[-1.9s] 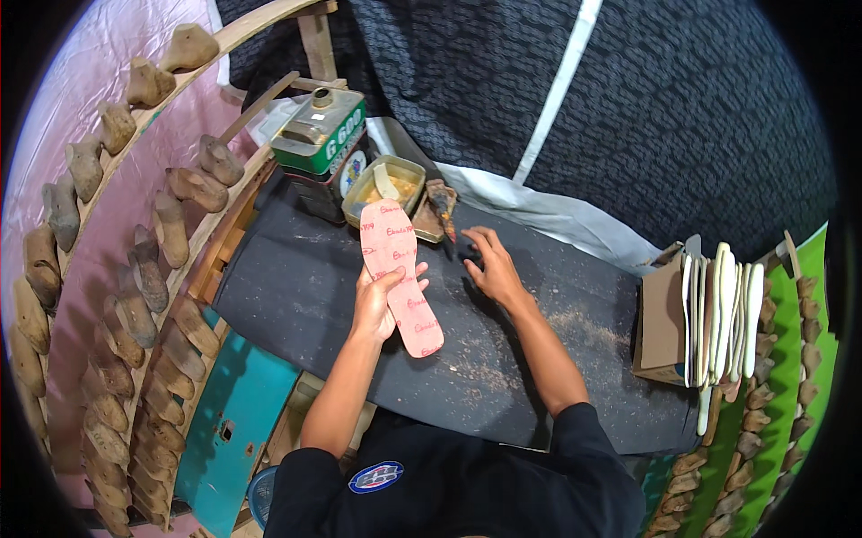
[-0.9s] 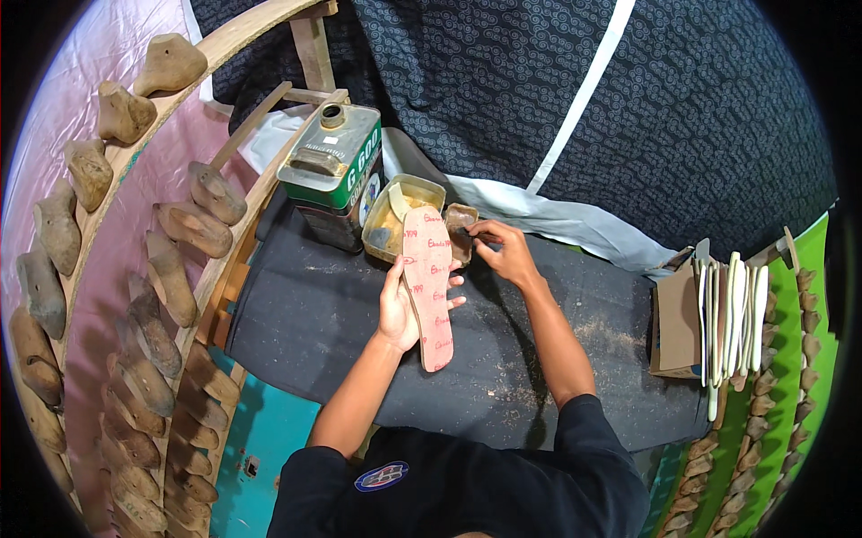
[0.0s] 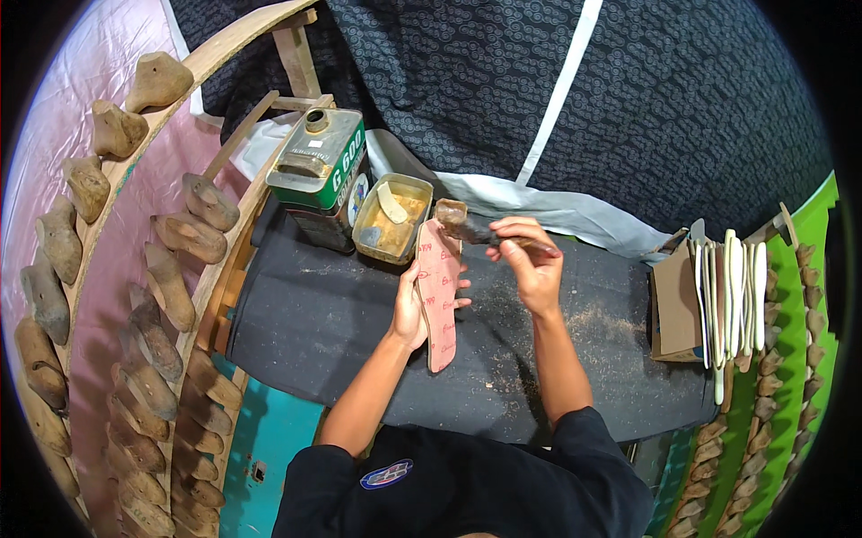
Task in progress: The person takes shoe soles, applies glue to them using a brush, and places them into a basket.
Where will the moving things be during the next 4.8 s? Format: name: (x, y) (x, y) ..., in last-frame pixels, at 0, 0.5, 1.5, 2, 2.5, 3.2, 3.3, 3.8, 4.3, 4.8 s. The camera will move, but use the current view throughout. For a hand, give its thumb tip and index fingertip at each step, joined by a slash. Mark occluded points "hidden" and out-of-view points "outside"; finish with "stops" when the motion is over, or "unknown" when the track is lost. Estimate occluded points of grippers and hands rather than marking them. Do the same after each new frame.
pink insole with red print: (438, 292) (435, 301) (428, 287) (422, 286) (413, 276) (444, 308) (446, 308) (461, 300) (453, 286) (445, 271)
glue brush: (488, 238) (461, 265) (446, 332) (445, 355) (483, 369) (486, 281) (488, 278) (525, 279) (492, 315) (479, 380)
left hand: (413, 259)/(452, 251) (412, 258)/(450, 255) (391, 248)/(447, 247) (385, 236)/(439, 240) (375, 230)/(426, 228) (427, 251)/(464, 249) (428, 252)/(465, 251) (442, 250)/(480, 256) (424, 233)/(473, 235) (401, 215)/(461, 212)
right hand: (504, 243)/(501, 232) (464, 290)/(460, 276) (447, 354)/(446, 340) (455, 378)/(444, 366) (491, 370)/(486, 361) (491, 306)/(481, 294) (496, 306)/(486, 294) (518, 301)/(518, 289) (490, 333)/(492, 323) (483, 387)/(483, 379)

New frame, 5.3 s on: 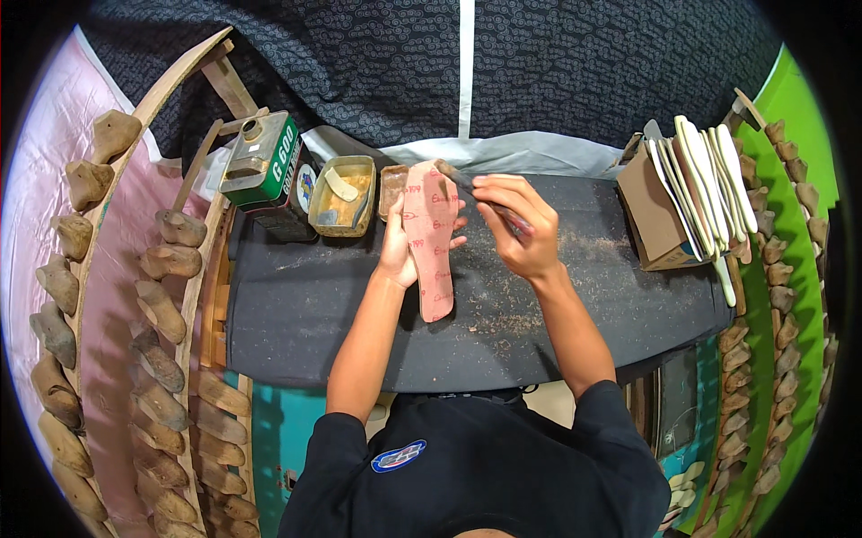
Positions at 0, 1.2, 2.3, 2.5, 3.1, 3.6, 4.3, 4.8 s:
pink insole with red print: (431, 239) (372, 213) (323, 239) (331, 251) (350, 238) (362, 282) (454, 487) (429, 537)
glue brush: (477, 192) (473, 275) (425, 181) (408, 175) (401, 183) (397, 189) stops
left hand: (396, 192)/(445, 186) (335, 174)/(389, 159) (293, 222)/(331, 193) (306, 230)/(349, 204) (327, 219)/(372, 198) (321, 252)/(368, 223) (400, 480)/(419, 449) outside/(403, 531)
right hand: (484, 208)/(481, 195) (484, 279)/(482, 273) (430, 185)/(430, 176) (411, 182)/(403, 171) (409, 218)/(399, 192) (419, 256)/(409, 252) (460, 460)/(453, 453) (430, 525)/(427, 519)

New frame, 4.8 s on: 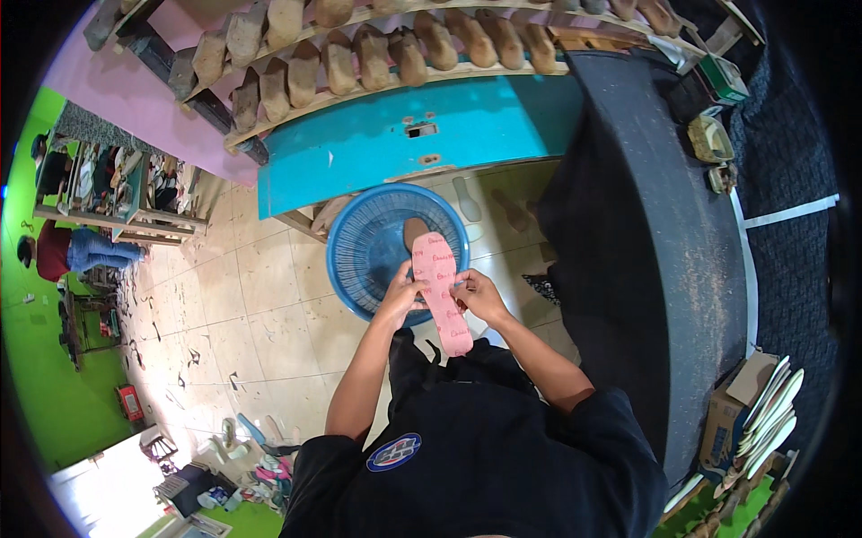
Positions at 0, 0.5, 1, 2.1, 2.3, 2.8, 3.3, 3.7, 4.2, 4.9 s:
pink insole with red print: (439, 291) (392, 285) (397, 268) (392, 247) (406, 238) (499, 364) hidden hidden hidden hidden
brown and white shoe sole: (770, 408) (770, 408) (770, 408) (770, 408) (770, 408) (770, 408) (770, 408) (770, 408) (778, 401) (784, 422)
left hand: (428, 283)/(422, 261) (384, 280)/(381, 264) (392, 272)/(385, 256) (397, 258)/(389, 246) (428, 250)/(425, 234) (662, 275)/(667, 266) (752, 380)/(757, 377) (761, 394)/(765, 393) (760, 403)/(765, 404) (780, 397)/(781, 393)
right hand: (450, 288)/(453, 282) (398, 292)/(405, 281) (407, 276)/(411, 265) (413, 276)/(416, 270) (464, 288)/(466, 277) (675, 389)/(679, 384) (725, 457)/(730, 456) (748, 441)/(752, 444) (756, 425)/(759, 432) (760, 450)/(760, 443)

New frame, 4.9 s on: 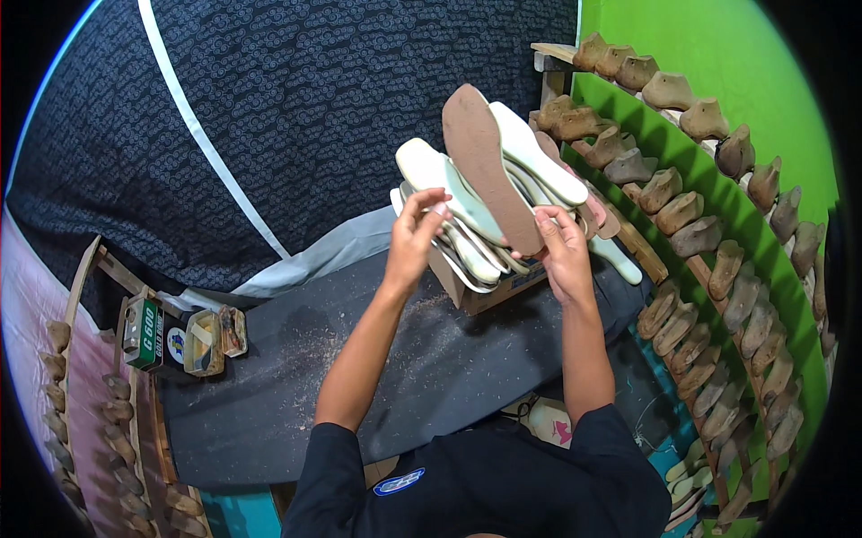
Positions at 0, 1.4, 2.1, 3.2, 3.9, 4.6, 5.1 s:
glue brush: (234, 328) (234, 328) (228, 322) (231, 322) (197, 307) (196, 331) (210, 355)
brown and white shoe sole: (488, 168) (239, 385) (210, 386) (206, 376) (214, 368) (225, 369) (242, 378)
left hand: (447, 210)/(445, 194) (222, 375)/(224, 363) (192, 375)/(209, 362) (184, 368)/(204, 349) (191, 358)/(219, 341) (204, 351)/(226, 335) (213, 360)/(241, 345)
right hand: (540, 214)/(529, 214) (275, 378)/(278, 383) (250, 334)/(236, 331) (242, 324)/(233, 319) (209, 305)/(206, 295) (207, 335)/(202, 328) (226, 361)/(218, 354)

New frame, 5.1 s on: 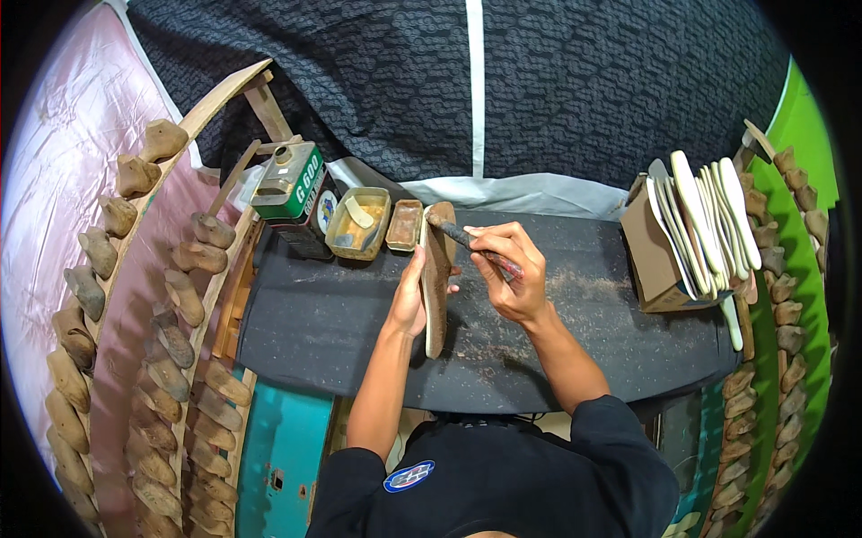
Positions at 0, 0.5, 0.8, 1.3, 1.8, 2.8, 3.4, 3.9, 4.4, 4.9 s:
glue brush: (469, 241) (557, 297) (572, 334) (580, 358) (585, 373) (593, 316) (579, 381) (635, 280) (614, 293) (591, 333)
brown and white shoe sole: (435, 278) (489, 300) (501, 309) (510, 295) (488, 277) (520, 305) (500, 290) (530, 307) (525, 303) (512, 290)
left hand: (412, 245)/(445, 243) (461, 261)/(501, 256) (469, 269)/(512, 264) (476, 250)/(523, 249) (448, 239)/(497, 230) (490, 269)/(530, 264) (461, 256)/(503, 240) (510, 271)/(536, 267) (502, 268)/(529, 265) (479, 255)/(518, 243)
right hand: (472, 255)/(474, 244) (531, 308)/(537, 299) (541, 337)/(549, 329) (557, 368)/(556, 360) (572, 370)/(568, 364) (571, 331)/(571, 321) (567, 384)/(562, 378) (611, 283)/(614, 273) (588, 300)/(591, 292) (565, 341)/(570, 333)

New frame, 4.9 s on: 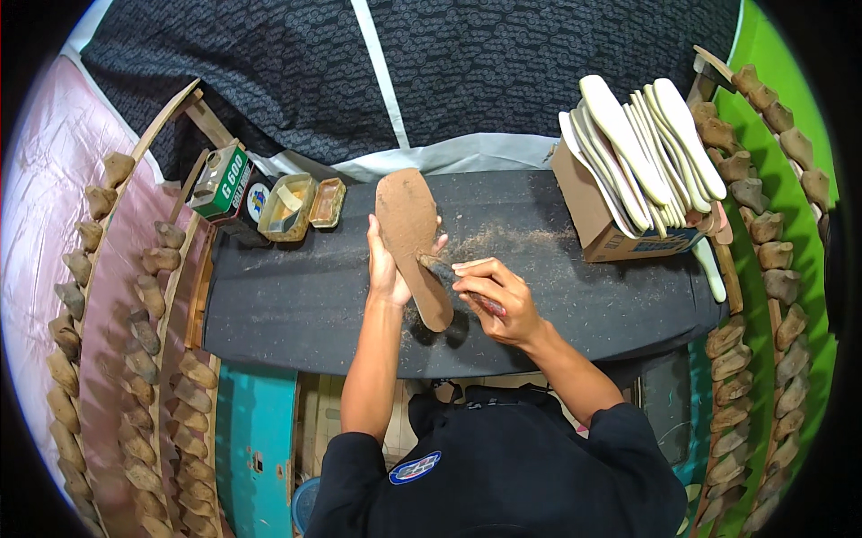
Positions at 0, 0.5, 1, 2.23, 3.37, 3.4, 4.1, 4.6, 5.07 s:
glue brush: (455, 280) (465, 312) (500, 234) (453, 300) (326, 186) stops
brown and white shoe sole: (412, 247) (393, 240) (423, 253) (373, 246) (287, 261) (286, 260) (285, 278) (306, 397) (358, 482)
left hand: (369, 216)/(416, 200) (349, 207)/(392, 186) (384, 216)/(430, 207) (327, 219)/(366, 195) (253, 246)/(285, 226) (254, 245)/(285, 226) (248, 263)/(280, 240) (261, 400)/(281, 367) (321, 497)/(319, 483)
right hand: (464, 296)/(460, 285) (477, 328)/(473, 319) (509, 242)/(506, 229) (461, 312)/(457, 304) (348, 192)/(334, 184) (349, 194)/(334, 186) (347, 212)/(324, 189) (323, 387)/(315, 381) (367, 476)/(360, 469)

